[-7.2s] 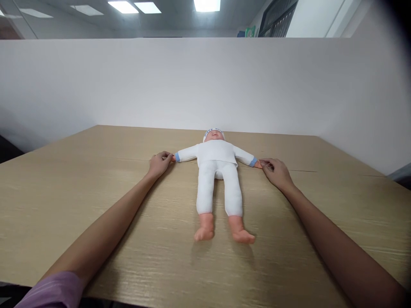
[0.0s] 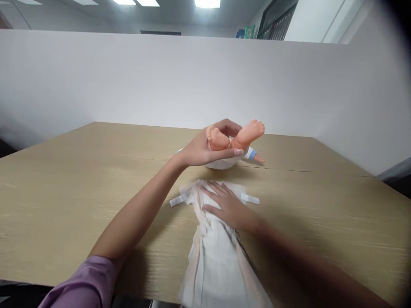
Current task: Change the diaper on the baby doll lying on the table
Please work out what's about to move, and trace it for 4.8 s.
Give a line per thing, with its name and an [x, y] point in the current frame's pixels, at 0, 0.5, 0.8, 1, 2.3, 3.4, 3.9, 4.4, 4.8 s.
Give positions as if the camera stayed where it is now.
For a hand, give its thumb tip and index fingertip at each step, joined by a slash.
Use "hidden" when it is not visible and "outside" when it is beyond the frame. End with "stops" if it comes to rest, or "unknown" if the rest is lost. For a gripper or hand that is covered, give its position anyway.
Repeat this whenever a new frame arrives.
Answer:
baby doll in white outfit: [223, 161] [217, 157] [219, 160] [218, 161] [217, 164] [218, 159] [218, 159] [218, 169] [217, 172]
white disposable diaper: [217, 235] [217, 207] [217, 196] [218, 196] [218, 196] [220, 180] [218, 164] [217, 177] [220, 181]
left hand: [242, 154]/[242, 139] [238, 144]/[237, 130] [241, 151]/[239, 136] unknown

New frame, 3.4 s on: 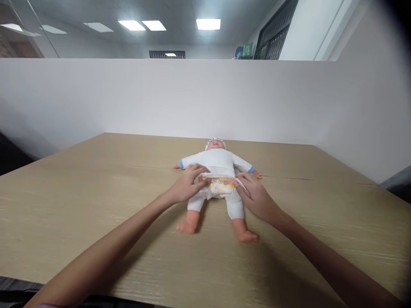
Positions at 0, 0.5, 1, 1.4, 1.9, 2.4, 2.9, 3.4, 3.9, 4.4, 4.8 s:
baby doll in white outfit: [217, 170] [217, 170] [218, 177] stops
white disposable diaper: [220, 187] [218, 171] [217, 184] [220, 188] [221, 192] [218, 192] [219, 191] [219, 192] [218, 190] stops
left hand: [211, 179]/[212, 176] [211, 155]/[212, 154] [206, 164]/[202, 166] [227, 168]/[225, 166] [240, 183]/[235, 174] [239, 184]/[234, 173] [240, 185]/[234, 173] [239, 185]/[234, 171] [235, 185]/[233, 166] [194, 181]/[193, 177] [186, 181]/[183, 183]
right hand: [237, 184]/[231, 184] [228, 157]/[223, 159] [235, 173]/[236, 175] [248, 189]/[252, 190] [249, 188]/[254, 192] unknown

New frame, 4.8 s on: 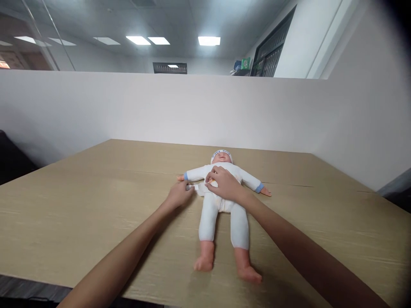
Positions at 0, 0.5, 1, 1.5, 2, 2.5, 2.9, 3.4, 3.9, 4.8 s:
left hand: [193, 187]/[191, 189] [202, 175]/[201, 180] [215, 173]/[213, 180] [211, 175]/[209, 174] [220, 209]/[219, 213] [224, 209]/[215, 211] [221, 208]/[218, 208] [221, 208]/[217, 210] [220, 209]/[217, 210] [221, 207]/[214, 201]
right hand: [207, 183]/[208, 183] [208, 185]/[207, 189] [213, 181]/[221, 182] [220, 175]/[224, 178] [229, 219]/[226, 217] [232, 213]/[232, 212] [230, 219]/[229, 213] stops

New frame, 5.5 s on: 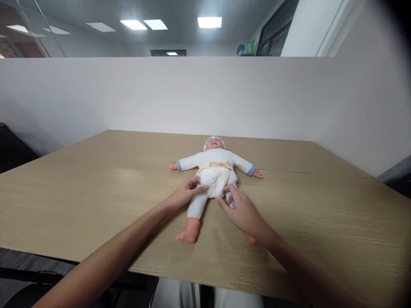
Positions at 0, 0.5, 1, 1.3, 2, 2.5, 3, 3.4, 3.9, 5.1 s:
right hand: [220, 197]/[222, 195] [225, 191]/[228, 188] [223, 196]/[222, 198] [223, 195]/[225, 192] [228, 187]/[230, 191] [224, 187]/[225, 190] [225, 187]/[226, 188] [224, 188]/[225, 188] [222, 190]/[223, 188] [224, 186]/[228, 191]

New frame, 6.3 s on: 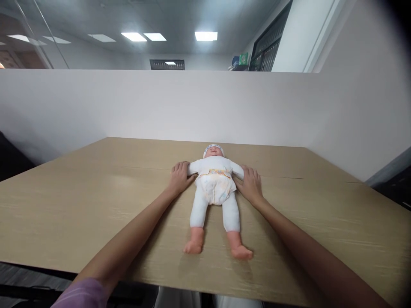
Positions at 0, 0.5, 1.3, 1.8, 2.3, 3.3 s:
baby doll in white outfit: [215, 178] [215, 177] hidden outside outside outside
white disposable diaper: [215, 187] [217, 188] hidden outside outside outside
left hand: [195, 175]/[190, 165] [198, 171]/[192, 168] outside unknown
right hand: [235, 177]/[241, 167] [234, 173]/[237, 174] outside outside outside unknown

